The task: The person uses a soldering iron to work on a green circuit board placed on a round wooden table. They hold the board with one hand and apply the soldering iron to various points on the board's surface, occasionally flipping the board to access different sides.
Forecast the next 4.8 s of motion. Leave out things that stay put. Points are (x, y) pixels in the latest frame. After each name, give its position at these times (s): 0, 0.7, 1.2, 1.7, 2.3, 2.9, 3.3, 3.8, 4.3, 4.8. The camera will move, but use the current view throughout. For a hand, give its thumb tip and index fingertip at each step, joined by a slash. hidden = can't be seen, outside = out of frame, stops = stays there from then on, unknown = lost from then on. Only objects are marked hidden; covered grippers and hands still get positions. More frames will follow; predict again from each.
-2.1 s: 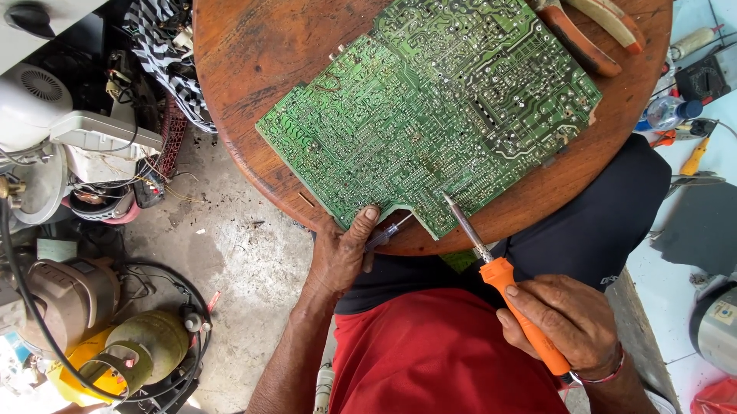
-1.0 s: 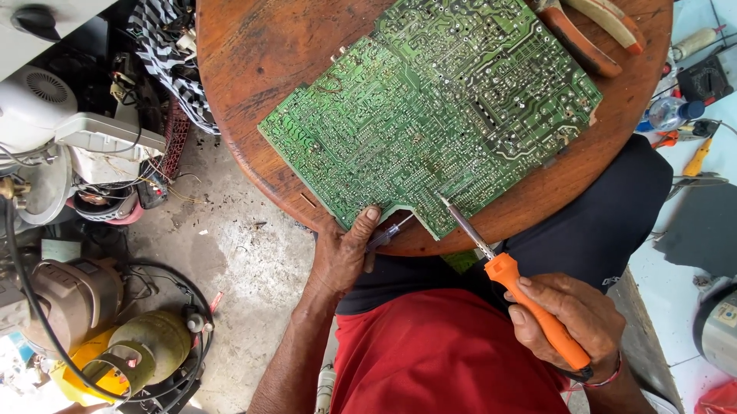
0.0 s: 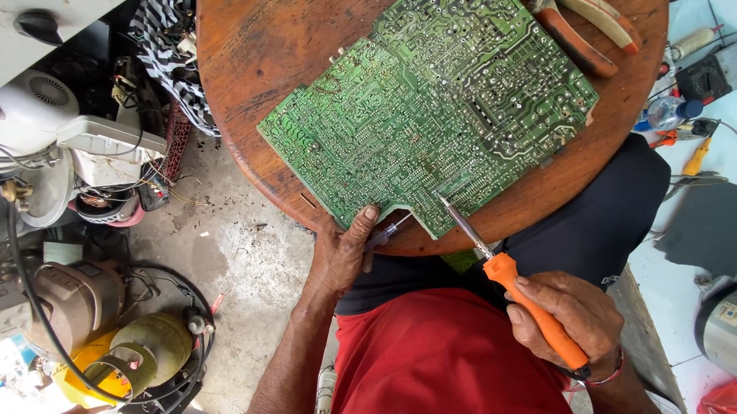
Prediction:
orange-handled soldering iron: (512, 285) (514, 286) (524, 279) (526, 272) (543, 249) (552, 240) (550, 236) (557, 233) (555, 233) (547, 233)
left hand: (373, 206)/(370, 234) (374, 206)/(367, 250) stops
right hand: (513, 309)/(524, 283) (512, 310)/(523, 283) (523, 304)/(533, 278) (539, 279)/(522, 283) (569, 258)/(556, 240) (580, 249)/(563, 230) (579, 241)/(561, 226) (587, 239)/(568, 223) (583, 237)/(565, 223) (579, 237)/(560, 223)

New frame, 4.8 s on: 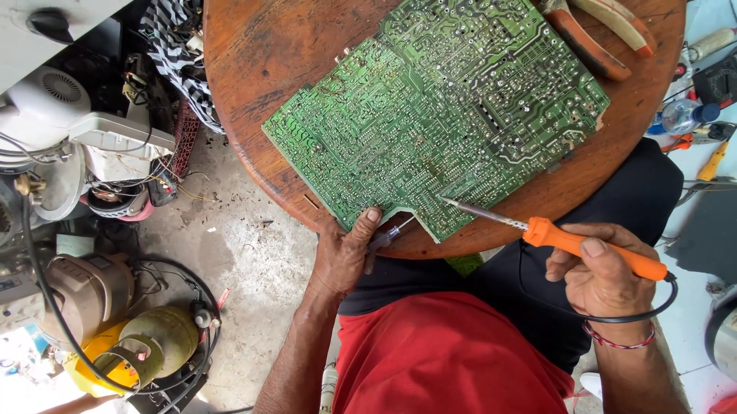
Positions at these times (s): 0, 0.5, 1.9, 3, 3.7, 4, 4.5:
orange-handled soldering iron: (554, 238) (567, 235) (553, 240) (577, 232) (581, 231) (561, 238) (549, 245)
right hand: (587, 244)/(568, 228) (598, 241)/(579, 225) (582, 245)/(565, 229) (601, 240)/(583, 222) (606, 242)/(587, 223) (586, 243)/(572, 227) (580, 252)/(564, 234)

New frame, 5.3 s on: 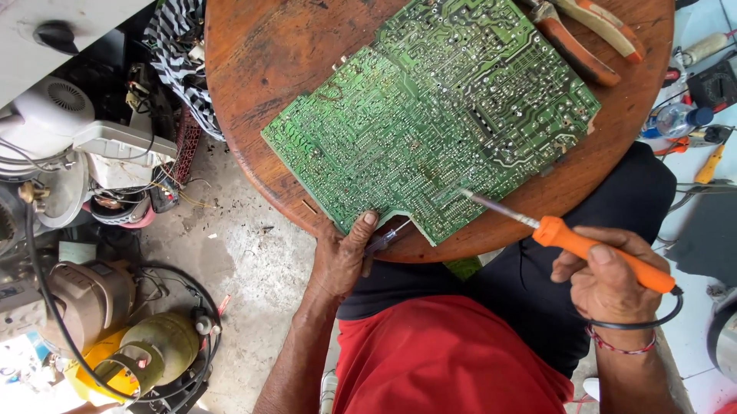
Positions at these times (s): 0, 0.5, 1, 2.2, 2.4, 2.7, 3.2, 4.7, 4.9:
orange-handled soldering iron: (567, 240) (588, 261) (540, 302) (516, 296) (517, 297) (515, 295) (517, 296) (543, 279) (530, 282)
right hand: (591, 247)/(575, 231) (616, 282)/(604, 254) (542, 326)/(555, 301) (515, 322)/(528, 297) (516, 322)/(529, 298) (515, 321)/(528, 296) (518, 321)/(530, 296) (564, 301)/(561, 270) (540, 306)/(547, 276)

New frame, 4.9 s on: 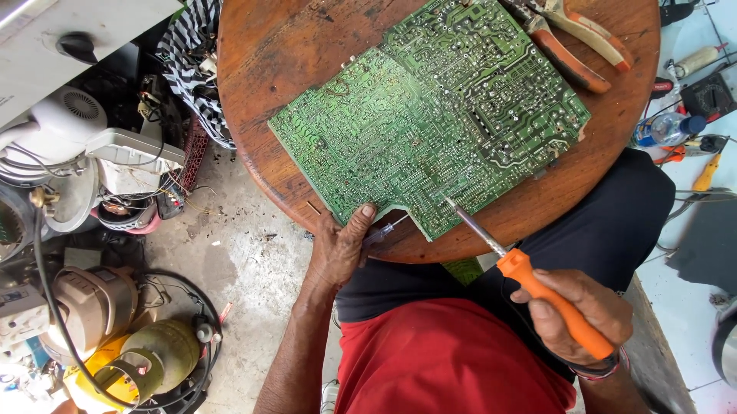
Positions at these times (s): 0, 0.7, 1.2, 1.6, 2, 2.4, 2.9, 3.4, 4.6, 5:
orange-handled soldering iron: (527, 279) (504, 283) (497, 286) (490, 288) (493, 290) (605, 293) (515, 285) (512, 282) (508, 283) (505, 285)
right hand: (537, 303)/(543, 273) (501, 306)/(512, 282) (492, 310)/(497, 287) (503, 313)/(481, 296) (497, 315)/(489, 299) (598, 311)/(593, 315) (511, 299)/(523, 283) (508, 292)/(520, 277) (503, 291)/(514, 278) (502, 292)/(513, 278)

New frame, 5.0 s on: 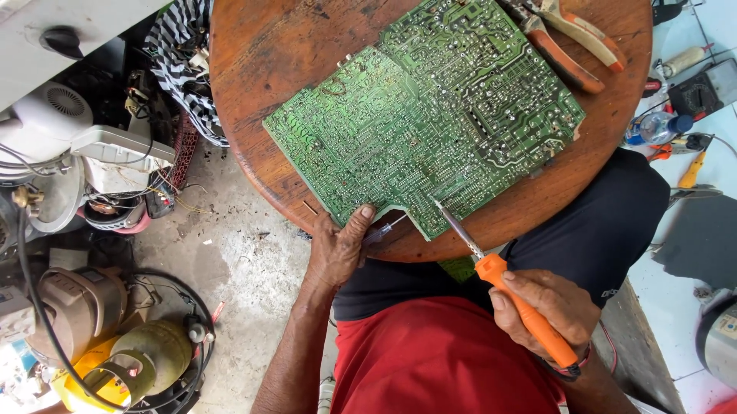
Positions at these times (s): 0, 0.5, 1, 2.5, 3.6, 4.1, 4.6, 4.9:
green circuit board: (424, 118) (425, 117) (425, 117) (425, 117) (418, 109) (417, 132) (497, 34) outside
orange-handled soldering iron: (502, 283) (504, 280) (507, 278) (514, 278) (556, 270) (500, 212) (689, 134) outside
small clear-handled screwdriver: (383, 230) (385, 228) (385, 228) (386, 227) (373, 216) (407, 246) (646, 179) outside
left hand: (373, 202)/(359, 252) (373, 202)/(357, 253) (374, 202)/(356, 253) (375, 203)/(361, 255) (362, 182)/(339, 231) (387, 194)/(392, 249) (699, 192)/(578, 120) (714, 129)/(581, 101)
right hand: (499, 290)/(510, 275) (496, 290)/(509, 273) (499, 290)/(513, 277) (514, 284)/(525, 271) (542, 284)/(553, 280) (474, 243)/(481, 247) (618, 180)/(653, 176) (674, 131)/(722, 121)

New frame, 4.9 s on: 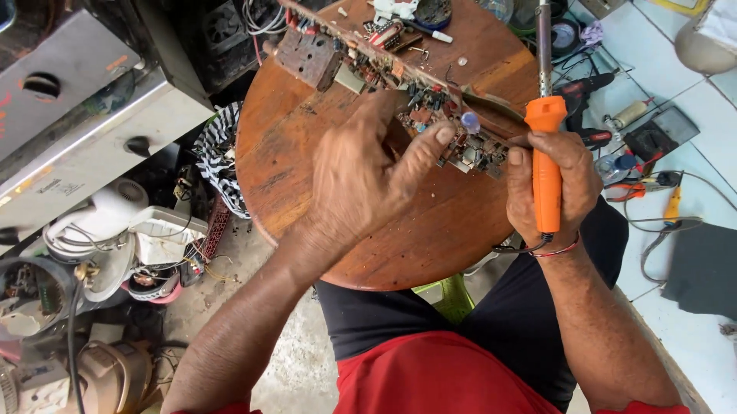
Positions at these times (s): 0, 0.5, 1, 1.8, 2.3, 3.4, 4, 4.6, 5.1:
green circuit board: (391, 80) (415, 62) (419, 60) (399, 60) (375, 83) (368, 91) (353, 99) (377, 74) (362, 73)
orange-handled soldering iron: (546, 115) (560, 89) (567, 82) (547, 98) (524, 118) (518, 118) (496, 127) (481, 141) (471, 141)
small clear-handled screwdriver: (470, 121) (490, 83) (500, 73) (446, 105) (417, 122) (448, 127) (423, 143) hidden hidden
left hand: (440, 131)/(408, 132) (510, 58)/(495, 30) (526, 34)/(508, 25) (484, 89)/(490, 58) (441, 121)/(438, 118) (442, 145)/(439, 126) (419, 162)/(412, 147) (421, 129)/(413, 97) (408, 138)/(402, 113)
right hand: (518, 151)/(536, 140) (531, 127)/(553, 111) (540, 120)/(565, 103) (518, 139)/(538, 125) (495, 152)/(515, 143) (491, 153)/(510, 143) (473, 160)/(489, 150) (455, 175)/(476, 164) (448, 175)/(466, 167)

